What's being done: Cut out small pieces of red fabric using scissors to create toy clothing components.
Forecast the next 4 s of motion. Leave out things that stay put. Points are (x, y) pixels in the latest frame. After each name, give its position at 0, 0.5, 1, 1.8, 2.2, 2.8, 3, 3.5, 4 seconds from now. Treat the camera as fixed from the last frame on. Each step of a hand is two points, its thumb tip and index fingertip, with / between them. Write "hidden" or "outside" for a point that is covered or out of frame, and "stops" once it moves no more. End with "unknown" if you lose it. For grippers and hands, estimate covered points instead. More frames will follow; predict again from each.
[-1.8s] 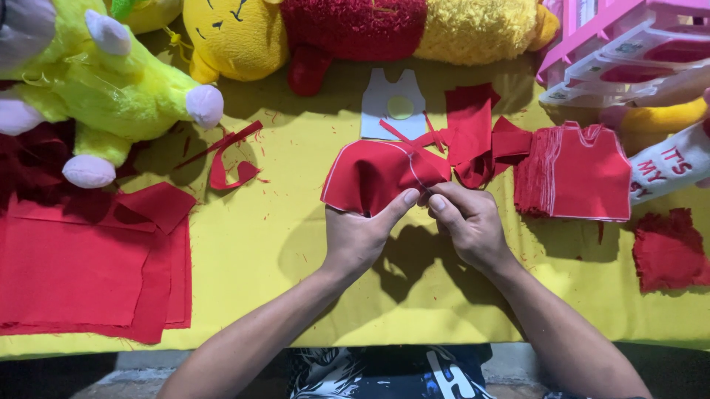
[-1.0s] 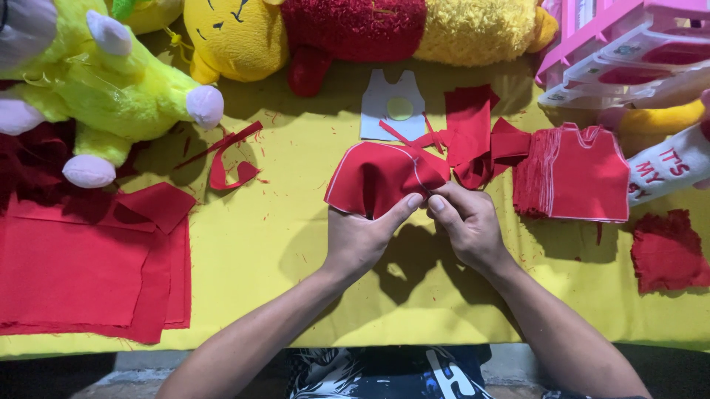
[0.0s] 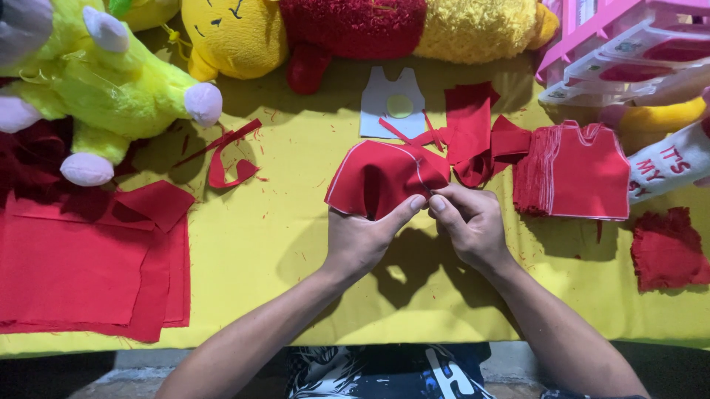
red fabric vest piece with white outline: (383, 177) (384, 179) (387, 182) (388, 182) (388, 183) (390, 186) stops
left hand: (422, 193)/(402, 174) (422, 196)/(405, 178) (428, 203)/(409, 180) (429, 207)/(407, 174) (427, 209)/(405, 178) (431, 209)/(412, 182) (422, 211)/(408, 184) (423, 214)/(410, 187) (431, 215)/(416, 186)
right hand: (435, 197)/(425, 208) (436, 197)/(424, 212) (439, 195)/(429, 218) stops

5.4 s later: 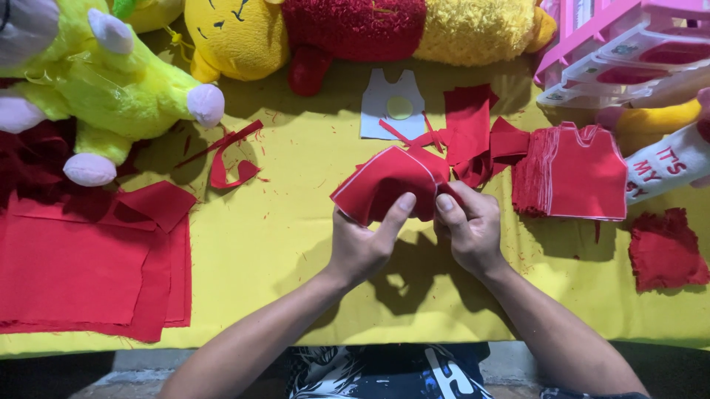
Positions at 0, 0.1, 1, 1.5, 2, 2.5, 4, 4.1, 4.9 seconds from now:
red fabric vest piece with white outline: (387, 183) (385, 183) (371, 170) (384, 176) (388, 182) (386, 181) (394, 184) stops
small black thread snips: (440, 190) (437, 191) (426, 192) (437, 187) (439, 185) (438, 186) (442, 188) stops
left hand: (411, 198)/(405, 177) (409, 192)/(399, 169) (392, 188)/(384, 168) (408, 184)/(403, 175) (409, 190)/(407, 181) (415, 194)/(409, 176) (420, 202)/(413, 189) (421, 202)/(414, 189) (421, 208)/(415, 193)
right hand: (444, 195)/(432, 212) (440, 196)/(428, 207) (431, 199)/(417, 195) (443, 192)/(426, 203) (444, 187)/(444, 222) (442, 189)/(437, 215) stops

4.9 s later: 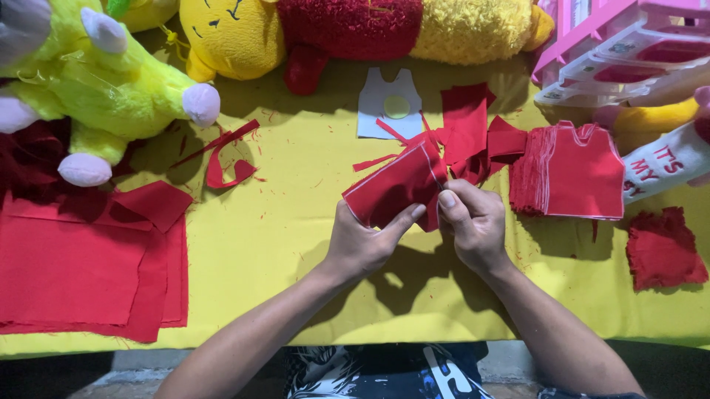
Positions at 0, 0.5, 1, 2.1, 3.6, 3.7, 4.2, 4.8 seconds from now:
red fabric vest piece with white outline: (396, 185) (398, 187) (397, 188) (398, 193) (400, 208) (401, 216) stops
small black thread snips: (444, 186) (444, 186) (444, 186) (446, 181) (432, 194) (429, 197) (423, 204) (424, 202)
left hand: (421, 207)/(415, 192) (424, 207)/(418, 192) (424, 208)/(418, 196) (430, 205)/(420, 203) (391, 206)/(375, 189) (400, 208)/(397, 185) (408, 213)/(415, 198) (412, 214)/(420, 191)
right hand: (444, 192)/(436, 213) (445, 191)/(436, 211) (444, 192)/(435, 212) (447, 191)/(438, 211) (438, 199)/(422, 203) (435, 201)/(421, 204) (426, 208)/(414, 211) (429, 207)/(423, 215)

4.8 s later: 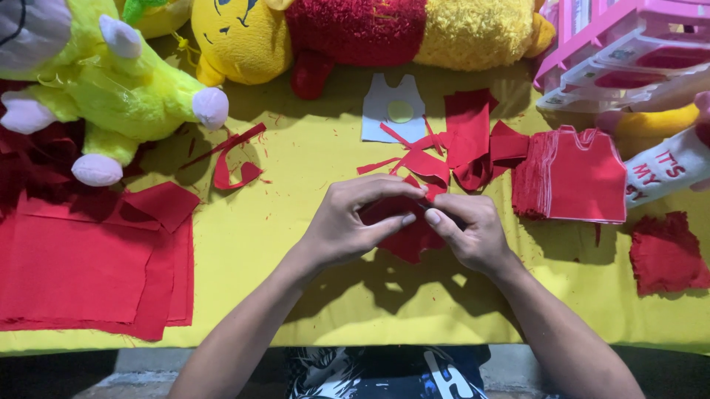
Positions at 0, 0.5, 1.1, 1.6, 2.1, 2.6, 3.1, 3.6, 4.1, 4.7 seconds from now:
right hand: (432, 210)/(426, 218) (432, 209)/(418, 213) (433, 206)/(416, 207) (430, 207)/(416, 210) (432, 207)/(417, 207) (431, 207)/(416, 210) (431, 207)/(417, 208) (430, 206)/(415, 204) (431, 206)/(417, 209) (431, 207)/(420, 213)

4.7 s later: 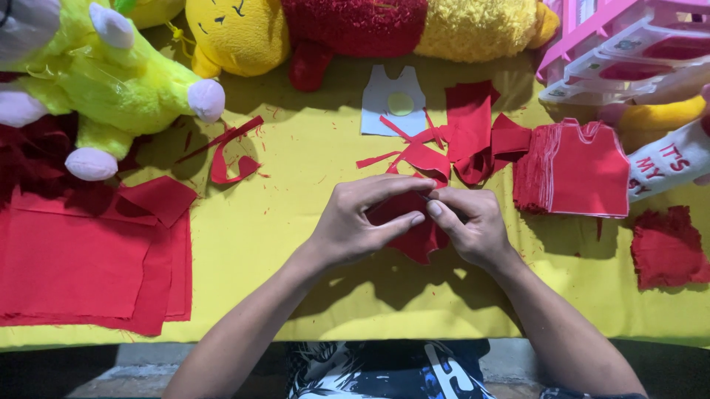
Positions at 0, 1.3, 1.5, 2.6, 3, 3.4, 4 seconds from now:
left hand: (424, 216)/(430, 182) (427, 220)/(435, 180) (427, 220)/(433, 180) (428, 225)/(437, 183) (431, 227)/(437, 184) stops
right hand: (433, 201)/(421, 207) (430, 204)/(434, 224) (430, 204)/(432, 221) (432, 206)/(433, 225) (433, 206)/(435, 226) (433, 205)/(439, 229) (431, 206)/(439, 231)

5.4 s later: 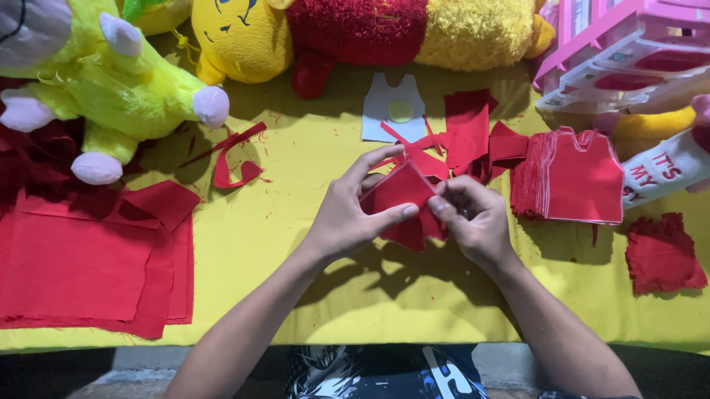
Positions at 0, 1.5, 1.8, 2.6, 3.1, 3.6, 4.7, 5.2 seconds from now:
red fabric vest piece with white outline: (404, 204) (407, 194) (418, 189) (402, 193) (380, 169) stops
small black thread snips: (457, 203) (459, 193) (477, 183) (465, 192) (446, 191) (436, 190) stops
left hand: (416, 214)/(406, 144) (394, 188)/(399, 174) (419, 219)/(423, 182) (421, 216)/(421, 194) (396, 183)/(396, 167) (397, 192)/(395, 172) stops
right hand: (430, 203)/(431, 196) (423, 194)/(426, 186) (445, 183)/(445, 178) (430, 195)/(435, 188) (451, 194)/(430, 177) (445, 194)/(422, 185) stops

